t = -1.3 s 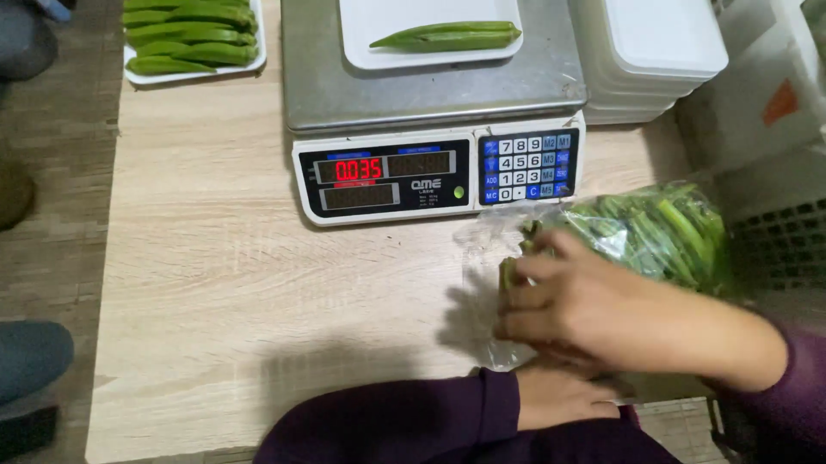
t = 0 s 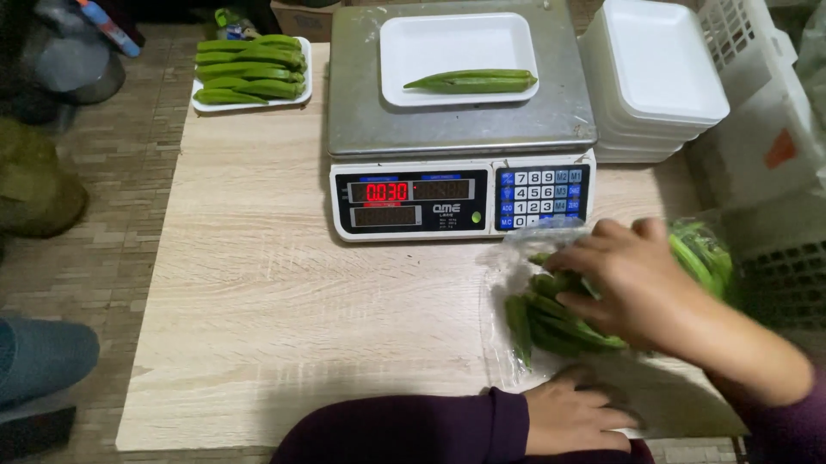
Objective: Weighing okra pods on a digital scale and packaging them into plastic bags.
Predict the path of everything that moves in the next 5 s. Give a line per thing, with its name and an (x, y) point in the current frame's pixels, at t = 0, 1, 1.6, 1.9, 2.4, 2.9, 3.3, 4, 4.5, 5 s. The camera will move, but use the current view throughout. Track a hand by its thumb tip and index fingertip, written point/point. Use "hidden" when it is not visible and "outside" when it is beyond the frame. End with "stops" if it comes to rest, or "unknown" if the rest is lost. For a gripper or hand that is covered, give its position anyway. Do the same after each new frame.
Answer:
shorter green okra pod: hidden hidden hidden hidden hidden hidden hidden (508, 10) (487, 41) (489, 43)
clear plastic bag of okra: (607, 294) (591, 289) (591, 289) (615, 289) (613, 290) (616, 294) (630, 297) (601, 290) stops
left hand: (615, 442)/(626, 440) (606, 427)/(578, 439) (627, 440)/(639, 437) (629, 437)/(628, 444) (630, 435)/(627, 442) (629, 434)/(626, 443) (635, 443)/(631, 445) unknown
right hand: (565, 304)/(549, 262) (512, 65)/(516, 56) (557, 320)/(558, 309) (590, 288)/(601, 276) (615, 270)/(632, 283) (581, 278)/(607, 259) (561, 290)/(577, 295) (539, 16)/(550, 6) (524, 35)/(517, 29) (534, 24)/(542, 20)

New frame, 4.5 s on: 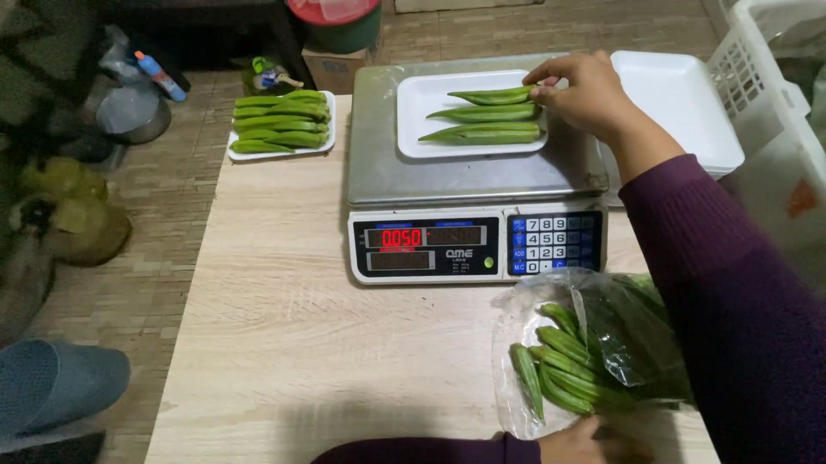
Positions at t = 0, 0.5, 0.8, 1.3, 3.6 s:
clear plastic bag of okra: (594, 348) (594, 348) (594, 348) (619, 341) (593, 338)
right hand: (529, 90)/(523, 84) (536, 84)/(543, 80) (535, 374)/(533, 368) (670, 330)/(665, 323) (521, 172)/(513, 144)

